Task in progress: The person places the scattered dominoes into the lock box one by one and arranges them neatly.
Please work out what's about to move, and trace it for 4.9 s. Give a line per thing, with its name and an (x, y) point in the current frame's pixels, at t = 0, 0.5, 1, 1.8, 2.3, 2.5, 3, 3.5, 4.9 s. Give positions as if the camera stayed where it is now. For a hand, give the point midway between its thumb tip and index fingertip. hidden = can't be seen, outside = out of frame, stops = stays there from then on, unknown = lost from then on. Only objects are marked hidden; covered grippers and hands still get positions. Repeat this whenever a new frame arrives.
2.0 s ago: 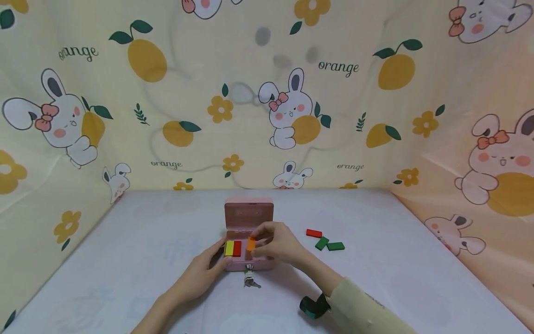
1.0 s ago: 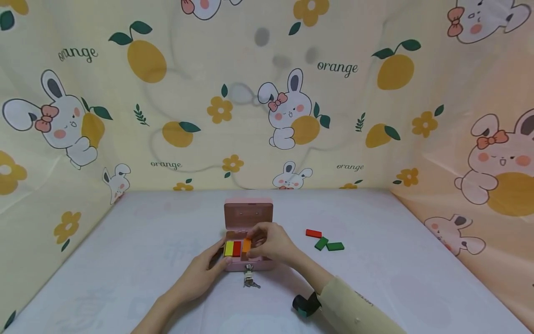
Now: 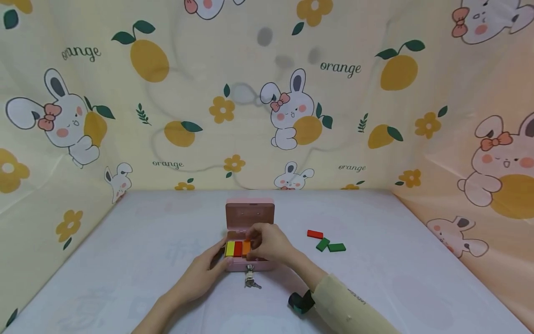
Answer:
right hand: (251, 247) (250, 248) (251, 247) (250, 247) (250, 247) (250, 246) (250, 246) (251, 245) (326, 232)

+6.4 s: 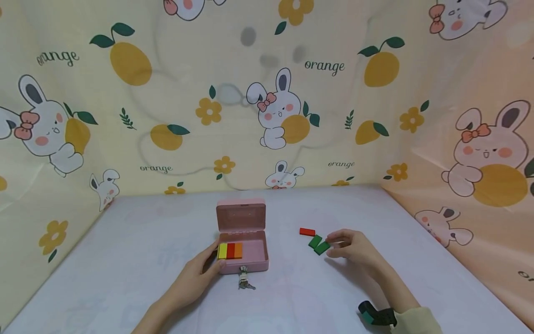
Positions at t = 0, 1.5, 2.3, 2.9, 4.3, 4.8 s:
green domino: (322, 248) (314, 259) (314, 259) (315, 259) (316, 258) (317, 253)
right hand: (331, 245) (318, 257) (317, 258) (317, 259) (318, 254) (320, 250)

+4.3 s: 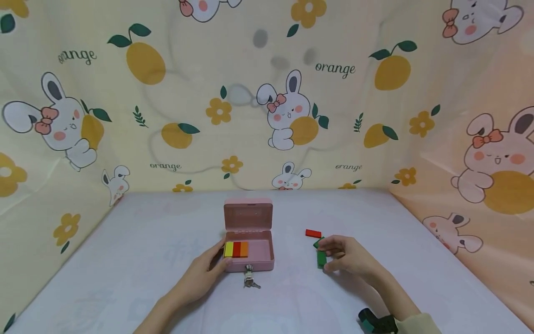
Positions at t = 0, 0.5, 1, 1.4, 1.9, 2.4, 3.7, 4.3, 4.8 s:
green domino: (322, 259) (323, 255) (324, 250) (323, 250) (321, 250) (320, 250) (296, 239) (279, 237) (262, 241)
right hand: (325, 255) (326, 252) (327, 249) (326, 248) (325, 248) (323, 248) (301, 240) (283, 237) (265, 241)

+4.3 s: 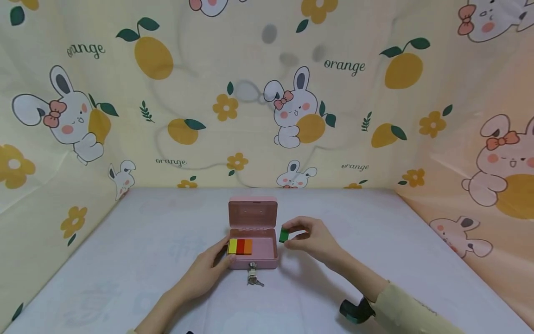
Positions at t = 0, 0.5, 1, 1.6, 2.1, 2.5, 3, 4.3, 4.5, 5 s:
green domino: (284, 236) (266, 239) (264, 240) (257, 245) stops
right hand: (288, 236) (270, 239) (268, 239) (260, 244) (262, 246) (262, 245) (261, 246) (264, 245) (265, 244) (269, 244)

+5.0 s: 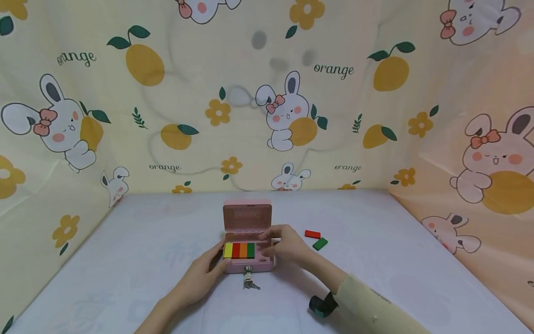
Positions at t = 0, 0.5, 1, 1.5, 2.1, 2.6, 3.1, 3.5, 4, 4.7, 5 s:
green domino: (320, 244) (320, 244) (320, 244) (320, 244) (320, 244) (319, 243) (315, 248) (315, 252) stops
right hand: (264, 246) (269, 248) (283, 245) (324, 235) (331, 235) (328, 239) (322, 245) (319, 251) stops

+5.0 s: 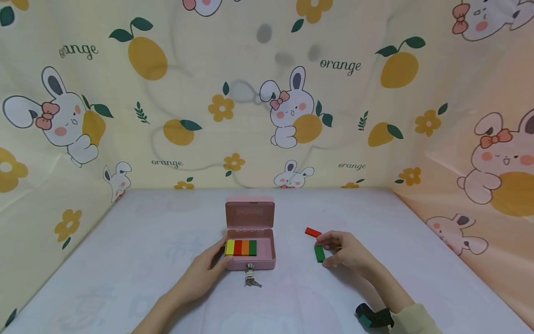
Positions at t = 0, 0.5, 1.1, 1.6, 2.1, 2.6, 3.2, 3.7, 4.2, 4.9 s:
green domino: (320, 253) (321, 251) (321, 251) (321, 250) (319, 249) (318, 248) (316, 248) (313, 249) (306, 248) (293, 248)
right hand: (323, 251) (323, 250) (324, 250) (324, 249) (323, 247) (323, 245) (320, 246) (316, 247) (311, 247) (297, 246)

